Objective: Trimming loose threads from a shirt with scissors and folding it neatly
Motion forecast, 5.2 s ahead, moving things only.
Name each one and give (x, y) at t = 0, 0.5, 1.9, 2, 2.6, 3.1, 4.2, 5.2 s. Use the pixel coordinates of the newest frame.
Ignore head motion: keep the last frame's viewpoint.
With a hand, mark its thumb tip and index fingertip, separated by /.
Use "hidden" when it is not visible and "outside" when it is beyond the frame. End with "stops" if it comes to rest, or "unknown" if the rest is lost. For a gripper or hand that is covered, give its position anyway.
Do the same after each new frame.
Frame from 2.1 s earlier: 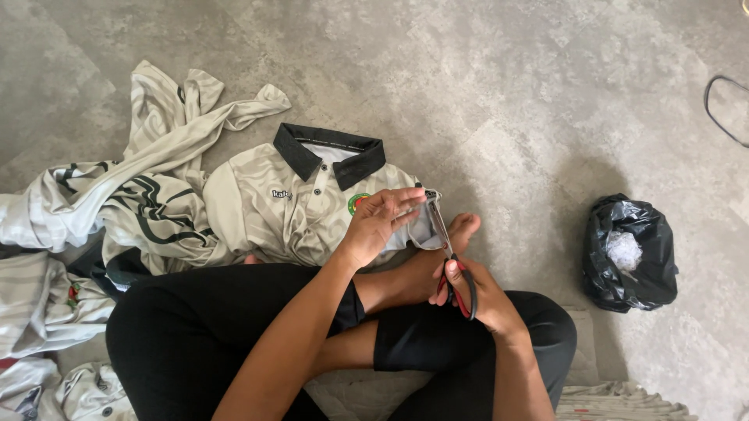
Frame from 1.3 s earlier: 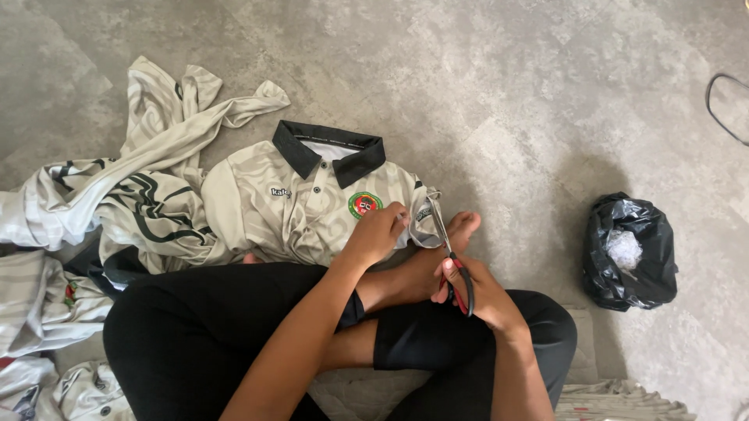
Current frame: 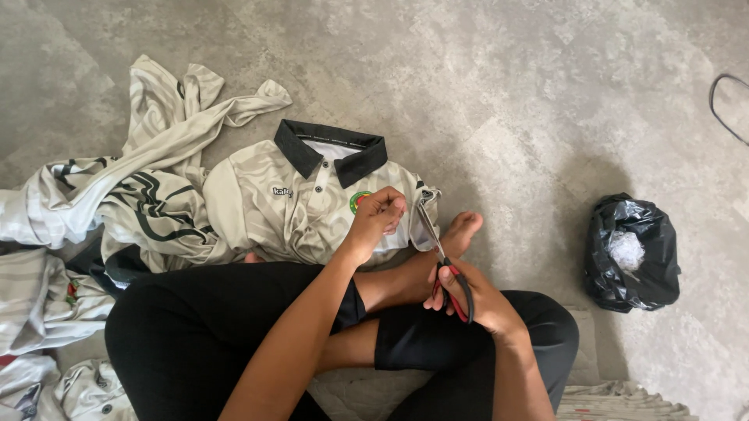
red and black scissors: (444, 260) (442, 254) (447, 243) (448, 243) (451, 241) (452, 240) (479, 230) (608, 280)
left hand: (401, 200)/(403, 209) (401, 201)/(403, 212) (359, 181)/(363, 192) (360, 184)/(363, 193) (365, 187)/(366, 199) (366, 188)/(367, 201) (370, 193)/(367, 201) (485, 230)/(482, 221)
right hand: (440, 263)/(428, 285) (433, 255)/(423, 279) (436, 246)/(430, 265) (441, 244)/(431, 262) (445, 241)/(430, 262) (448, 240)/(433, 260) (489, 229)/(456, 249) (635, 284)/(599, 259)

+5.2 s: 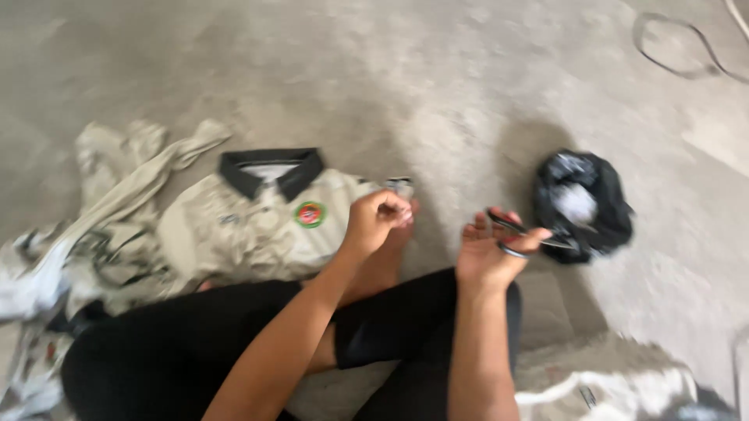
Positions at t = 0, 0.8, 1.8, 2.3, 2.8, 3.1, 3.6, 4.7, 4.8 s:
red and black scissors: (522, 234) hidden (523, 218) (490, 216) (408, 198) (424, 186) (442, 203) (389, 208) (389, 208)
left hand: (411, 213)/(407, 205) (589, 199)/(599, 210) (420, 164)/(412, 172) (414, 200)/(404, 184) (323, 204)/(327, 200) (300, 231)/(300, 214) (289, 218)/(294, 215) (323, 230)/(325, 229) (321, 230)/(323, 227)
right hand: (546, 232)/(510, 217) (547, 216)/(521, 195) (487, 210)/(467, 208) (465, 204)/(453, 208) (383, 205)/(403, 189) (427, 196)/(450, 193) (422, 213)/(440, 203) (320, 239)/(320, 230) (321, 238)/(321, 231)

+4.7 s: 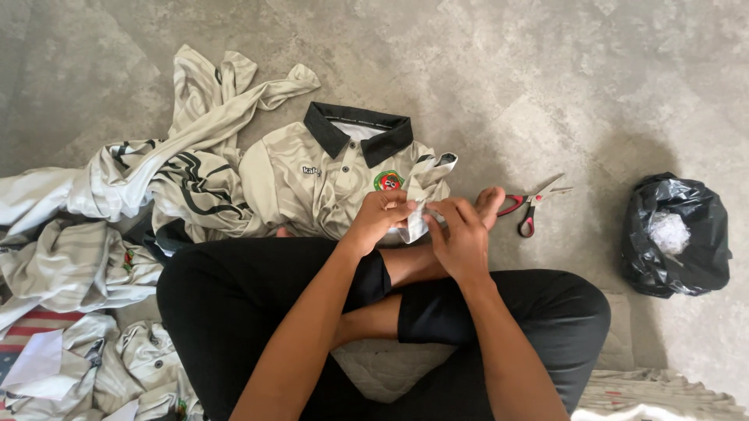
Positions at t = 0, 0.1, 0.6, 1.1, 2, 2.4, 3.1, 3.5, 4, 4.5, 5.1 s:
beige polo shirt with black collar: (342, 181) (343, 181) (343, 182) (344, 182) (343, 182) (347, 181) (348, 182) (349, 182) (349, 183) (352, 184) (356, 187)
left hand: (416, 204)/(416, 205) (416, 204)/(415, 202) (421, 207)/(416, 210) (422, 208)/(416, 209) (427, 208)/(434, 201) (420, 212)/(412, 193) (394, 203)/(394, 199) (393, 210)/(386, 187) (399, 205)/(392, 179) (285, 168)/(269, 135) (286, 131)/(280, 117)
right hand: (426, 215)/(428, 206) (427, 214)/(429, 207) (428, 214)/(430, 214) (440, 211)/(442, 217) (442, 208)/(455, 193) (474, 215)/(475, 196) (495, 209)/(523, 186) (498, 198)/(505, 187) (449, 208)/(465, 179) (430, 212)/(436, 184) (394, 146)/(417, 116)

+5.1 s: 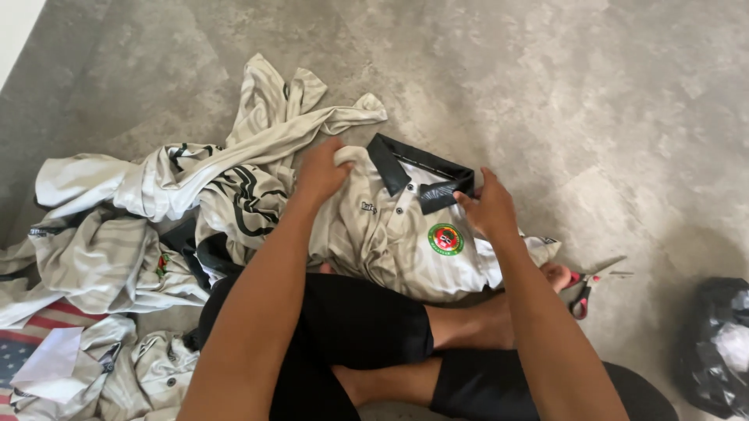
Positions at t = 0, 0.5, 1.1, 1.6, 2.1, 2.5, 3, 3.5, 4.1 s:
beige polo shirt with black collar: (404, 228) (424, 199) (427, 216) (431, 220) (440, 234) (466, 246) (469, 244) (478, 250) (462, 223)
left hand: (351, 165)/(347, 150) (359, 164)/(343, 148) (365, 148)/(370, 138) (347, 172)/(353, 159) (369, 170)/(374, 163) (445, 256)/(445, 204) (433, 251)/(452, 233) (428, 246)/(429, 218) (331, 146)/(323, 141)
right hand: (455, 197)/(483, 170) (510, 172)/(541, 134) (518, 205)/(517, 204) (543, 199)/(554, 192) (570, 208)/(567, 198) (445, 268)/(448, 235) (472, 271)/(470, 256) (529, 259)/(562, 280) (574, 258)/(587, 244)

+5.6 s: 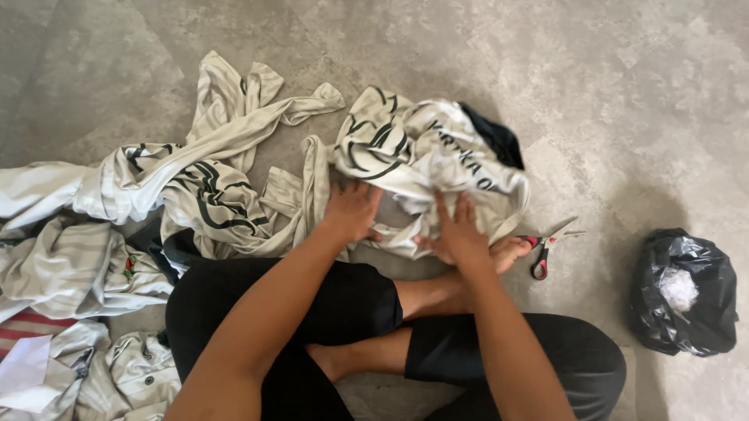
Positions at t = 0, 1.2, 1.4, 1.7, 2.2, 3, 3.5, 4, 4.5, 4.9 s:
beige polo shirt with black collar: (427, 170) (447, 168) (439, 173) (434, 176) (441, 160) (433, 163) (430, 166) (432, 169) (430, 167) (424, 171)
left hand: (380, 241)/(378, 186) (389, 194)/(376, 169) (402, 193)/(375, 166) (390, 158)/(387, 152) (347, 169)/(330, 146) (355, 144)/(344, 152) (345, 154)/(331, 154) (369, 204)/(346, 189) (356, 159)/(344, 148) (373, 188)/(347, 162)
right hand: (417, 243)/(436, 191) (387, 283)/(370, 274) (376, 293)/(359, 282) (406, 237)/(410, 212) (491, 223)/(483, 191) (414, 247)/(410, 234) (462, 228)/(459, 213) (504, 209)/(529, 200) (517, 214)/(516, 190) (465, 214)/(481, 205)

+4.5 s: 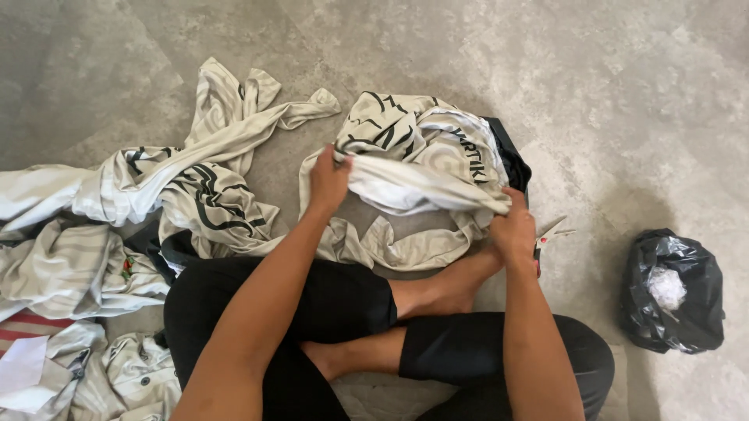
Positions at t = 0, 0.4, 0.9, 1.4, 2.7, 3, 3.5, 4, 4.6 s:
beige polo shirt with black collar: (421, 167) (416, 171) (421, 174) (421, 176) (429, 182) (421, 176) (428, 181) (409, 181) (397, 193)
left hand: (350, 160)/(338, 149) (366, 187)/(342, 163) (320, 144)/(313, 140) (331, 153)/(325, 152) (353, 169)/(348, 173) (316, 147)/(298, 133) (334, 174)/(336, 163) (290, 141)/(276, 139) (269, 178)/(267, 173)
right hand: (506, 212)/(505, 189) (456, 212)/(472, 204) (534, 188)/(531, 190) (496, 220)/(486, 209) (451, 220)/(457, 217) (462, 222)/(467, 219) (443, 218)/(445, 209) (489, 216)/(480, 210) (500, 235)/(499, 216)

